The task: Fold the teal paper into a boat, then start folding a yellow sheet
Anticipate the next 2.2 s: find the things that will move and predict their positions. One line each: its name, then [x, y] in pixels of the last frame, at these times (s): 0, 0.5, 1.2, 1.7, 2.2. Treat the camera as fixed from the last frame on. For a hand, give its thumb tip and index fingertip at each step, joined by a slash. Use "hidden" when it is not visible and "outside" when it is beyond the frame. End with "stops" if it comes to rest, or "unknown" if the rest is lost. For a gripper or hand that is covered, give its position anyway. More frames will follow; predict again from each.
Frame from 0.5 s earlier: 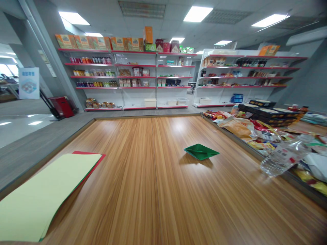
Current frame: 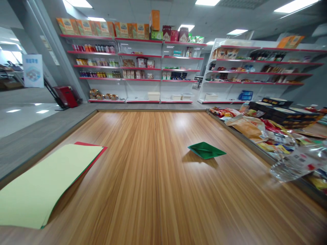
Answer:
pale yellow paper sheet: [49, 178] [49, 178] [41, 176] [39, 177] [38, 178]

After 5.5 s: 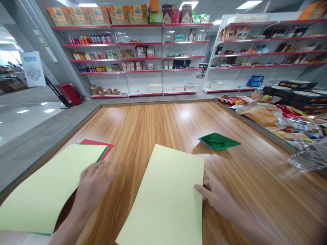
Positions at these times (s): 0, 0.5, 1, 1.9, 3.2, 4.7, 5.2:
stack of red, green and yellow paper: [49, 184] [48, 174] [135, 170] [179, 179] [178, 179] [181, 178] [183, 178]
left hand: [113, 173]/[108, 166] [75, 182]/[74, 177] [113, 172]/[116, 169] [151, 185]/[154, 181] [148, 180]/[151, 178] [145, 184]/[146, 188] [145, 184]/[147, 185]
right hand: [195, 183]/[193, 169] [197, 181]/[195, 168] [202, 177]/[195, 161] [206, 163]/[203, 156] [205, 165]/[199, 158] [209, 161]/[205, 155] [210, 161]/[206, 155]

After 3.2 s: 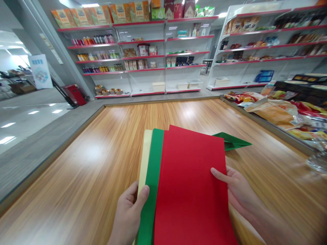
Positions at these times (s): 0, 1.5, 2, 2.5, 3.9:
stack of red, green and yellow paper: [185, 187] [189, 186] [190, 185] [188, 186] [191, 184]
left hand: [151, 185]/[155, 182] [148, 189]/[150, 193] [148, 189]/[151, 189] [154, 190]/[154, 195] [149, 192]/[149, 183]
right hand: [213, 168]/[205, 160] [217, 164]/[212, 157] [218, 164]/[214, 157] [214, 169]/[205, 163] [217, 166]/[211, 159]

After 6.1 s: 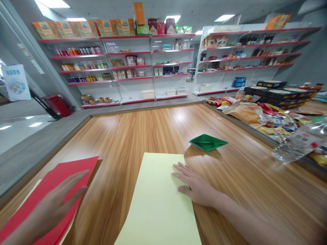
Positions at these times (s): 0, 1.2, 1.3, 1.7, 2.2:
pale yellow paper sheet: [161, 197] [156, 175] [156, 170] [157, 164] [157, 161]
right hand: [180, 189]/[172, 175] [172, 150]/[171, 153] [174, 148]/[174, 153] [179, 143]/[180, 151] [174, 147]/[179, 155]

